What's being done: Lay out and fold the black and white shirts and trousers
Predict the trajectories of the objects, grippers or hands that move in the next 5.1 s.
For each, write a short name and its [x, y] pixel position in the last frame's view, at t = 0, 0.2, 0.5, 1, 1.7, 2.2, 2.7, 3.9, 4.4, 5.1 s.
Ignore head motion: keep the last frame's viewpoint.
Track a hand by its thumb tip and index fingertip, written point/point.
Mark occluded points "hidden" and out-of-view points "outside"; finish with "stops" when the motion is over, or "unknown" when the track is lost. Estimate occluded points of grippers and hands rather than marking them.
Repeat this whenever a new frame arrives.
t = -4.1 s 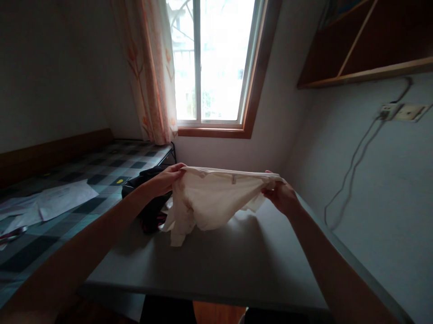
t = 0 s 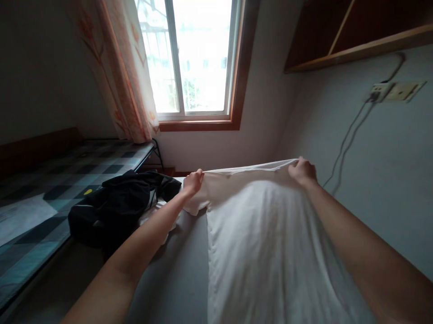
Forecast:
white T-shirt: [264, 238] [257, 234] [254, 229] [247, 227] [248, 224] [245, 225] [245, 225] [257, 231] [256, 231] [254, 229]
left hand: [203, 174]/[201, 176] [201, 178]/[201, 177] [219, 185]/[220, 184] [229, 189]/[225, 180] [194, 190]/[189, 189] [204, 187]/[206, 181] [216, 198]/[212, 187] [216, 198]/[212, 189] unknown

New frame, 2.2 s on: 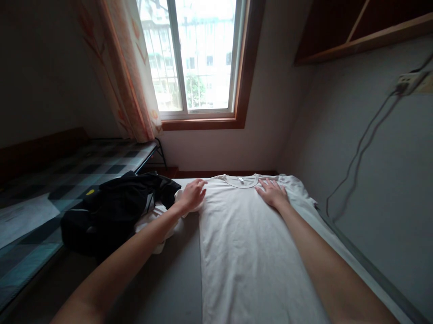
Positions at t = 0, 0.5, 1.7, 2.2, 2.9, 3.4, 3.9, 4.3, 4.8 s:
white T-shirt: [248, 234] [248, 234] [262, 240] [260, 239] [258, 237] [246, 232] [245, 227] [244, 219] [244, 215]
left hand: [204, 190]/[208, 184] [217, 203]/[214, 191] [217, 203]/[214, 193] unknown
right hand: [256, 187]/[260, 180] [262, 186]/[261, 180] [316, 185]/[309, 189] unknown

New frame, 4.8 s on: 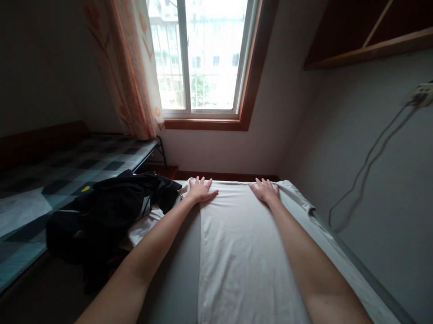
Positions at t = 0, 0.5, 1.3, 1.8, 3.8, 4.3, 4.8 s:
white T-shirt: [245, 223] [245, 224] [247, 226] [250, 227] [277, 295] outside outside
left hand: [218, 191]/[212, 180] [191, 180]/[189, 181] [213, 199]/[211, 188] [211, 197]/[210, 188] [194, 280]/[210, 283] outside outside
right hand: [250, 183]/[256, 178] [250, 183]/[256, 180] [267, 181]/[266, 177] [292, 187]/[294, 189] [334, 283]/[327, 270] outside unknown

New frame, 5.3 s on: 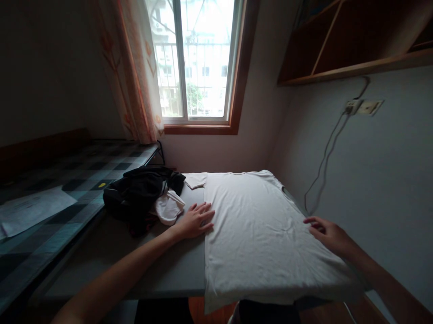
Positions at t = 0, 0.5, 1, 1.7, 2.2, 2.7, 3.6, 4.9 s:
black shirt with small white print: [139, 189] [139, 189] [139, 189] [135, 189] [208, 158] [233, 199] [240, 192] [236, 198]
left hand: [213, 226]/[216, 213] [211, 225]/[215, 213] [198, 207]/[201, 198] [129, 166]/[133, 168] [192, 130]/[195, 128] [213, 195]/[215, 191] [206, 175]/[209, 168] [213, 181]/[218, 179]
right hand: [308, 227]/[304, 225] [237, 193]/[234, 191] [236, 195]/[233, 194] [235, 197]/[232, 196] [242, 183]/[232, 179] [238, 186]/[237, 184] [267, 178]/[262, 178] [251, 178]/[246, 181]

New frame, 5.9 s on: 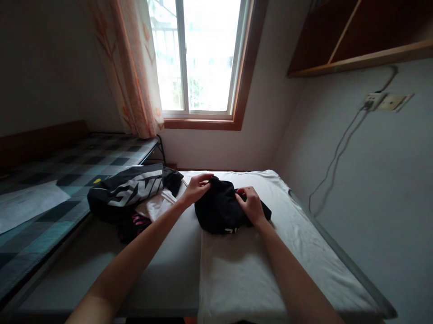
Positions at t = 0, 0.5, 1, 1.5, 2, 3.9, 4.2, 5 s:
black shirt with small white print: [225, 207] [230, 209] [237, 203] [232, 196] [227, 200] [228, 202] [226, 200] [219, 207]
left hand: [213, 184]/[216, 178] [225, 198]/[226, 190] [230, 216]/[231, 204] [207, 175]/[213, 175] [212, 191]/[214, 185] [196, 192]/[202, 190] [192, 182]/[195, 181] [212, 187]/[206, 197]
right hand: [237, 194]/[236, 193] [243, 194]/[240, 196] [259, 188]/[258, 188] [256, 187]/[255, 184] [243, 195]/[241, 194] [265, 187]/[262, 191] [267, 184]/[260, 190] [229, 196]/[225, 184]

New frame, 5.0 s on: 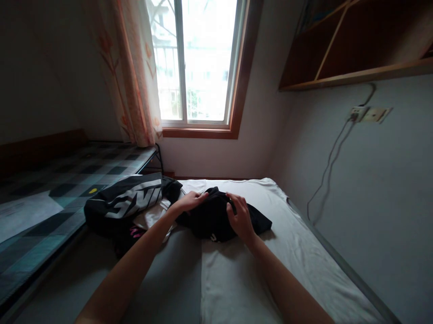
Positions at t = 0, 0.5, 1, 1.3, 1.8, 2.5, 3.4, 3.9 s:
left hand: [211, 196]/[205, 206] [205, 199]/[203, 200] [205, 203]/[217, 205] [214, 218]/[222, 218] [207, 190]/[211, 185] [193, 193]/[191, 183] [205, 193]/[206, 181] [214, 216]/[213, 194]
right hand: [228, 205]/[224, 194] [232, 201]/[230, 202] [227, 203]/[228, 201] [230, 207]/[228, 202] [246, 194]/[247, 190] [245, 195]/[247, 198] [250, 192]/[246, 192] [239, 210]/[236, 202]

